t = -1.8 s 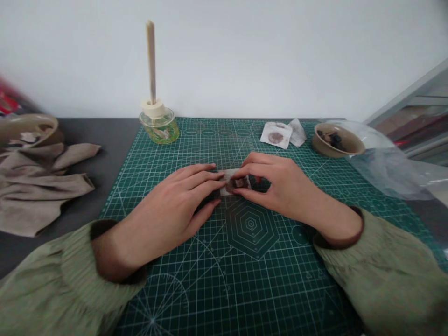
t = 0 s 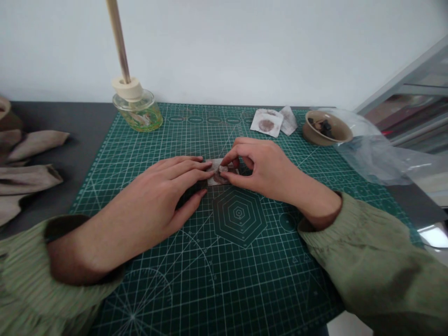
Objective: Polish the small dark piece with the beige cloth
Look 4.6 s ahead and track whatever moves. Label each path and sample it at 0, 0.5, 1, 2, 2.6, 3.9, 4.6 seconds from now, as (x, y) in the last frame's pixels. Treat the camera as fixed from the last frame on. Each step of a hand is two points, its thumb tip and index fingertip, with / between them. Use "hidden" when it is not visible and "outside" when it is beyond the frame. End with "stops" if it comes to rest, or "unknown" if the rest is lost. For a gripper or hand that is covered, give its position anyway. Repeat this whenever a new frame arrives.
small dark round piece: (224, 170) (226, 176) (224, 167) (215, 190) (210, 185) hidden hidden
beige cloth: (26, 173) (26, 173) (26, 173) (26, 173) (26, 173) outside hidden
left hand: (206, 193)/(217, 176) (205, 192)/(214, 175) (205, 193)/(214, 176) (207, 191)/(211, 189) (198, 187)/(203, 179) unknown
right hand: (222, 175)/(224, 170) (223, 178)/(224, 175) (224, 172)/(225, 168) (210, 219)/(212, 179) (244, 175)/(211, 179) outside unknown

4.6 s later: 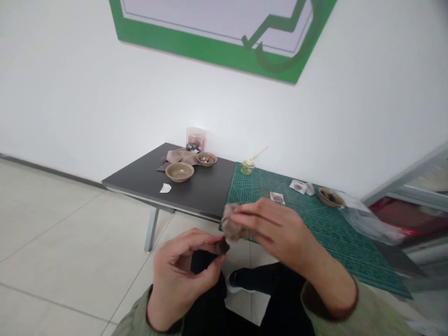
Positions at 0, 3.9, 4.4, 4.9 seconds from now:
small dark round piece: (223, 247) outside outside (295, 332)
beige cloth: (234, 223) hidden outside hidden
left hand: (226, 252)/(227, 246) outside outside/(299, 331) outside/(287, 324)

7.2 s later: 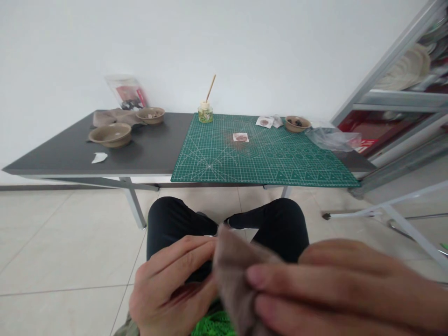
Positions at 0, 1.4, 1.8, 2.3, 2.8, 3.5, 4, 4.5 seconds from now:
small dark round piece: hidden hidden hidden hidden hidden (217, 237) (226, 254) hidden
beige cloth: (239, 275) hidden (238, 244) (234, 243) (246, 245) (245, 239) (249, 231) (243, 232)
left hand: (227, 252)/(229, 245) (222, 245)/(232, 244) (213, 243)/(229, 243) (217, 245)/(229, 249) (217, 245)/(223, 251) (228, 241)/(222, 232) (234, 253)/(224, 259) (221, 248)/(219, 253)

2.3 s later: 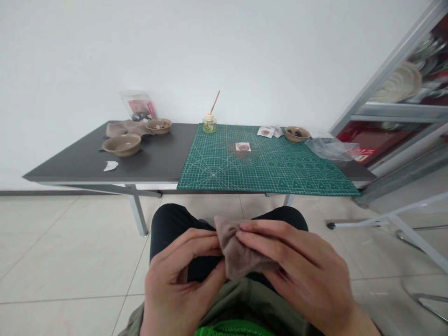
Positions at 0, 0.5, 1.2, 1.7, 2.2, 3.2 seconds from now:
small dark round piece: hidden hidden (223, 244) (232, 260) hidden hidden
beige cloth: (239, 249) (250, 251) (250, 246) (253, 238) (248, 240) (237, 242)
left hand: (222, 252)/(234, 255) (222, 252)/(229, 257) (233, 248)/(228, 239) (239, 259)/(230, 265) (226, 255)/(225, 260) (222, 254)/(227, 252)
right hand: (258, 246)/(237, 242) (264, 235)/(243, 233) (267, 232)/(247, 228) (262, 248)/(246, 250) unknown

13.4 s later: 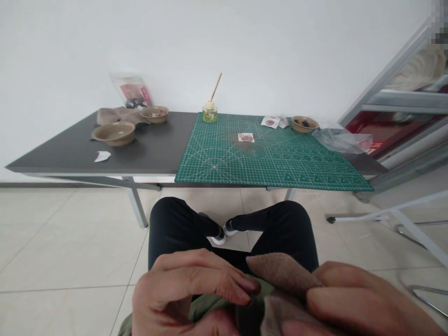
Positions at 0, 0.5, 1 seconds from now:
left hand: outside/(255, 306) (265, 317)/(263, 301) (257, 299)/(252, 286)

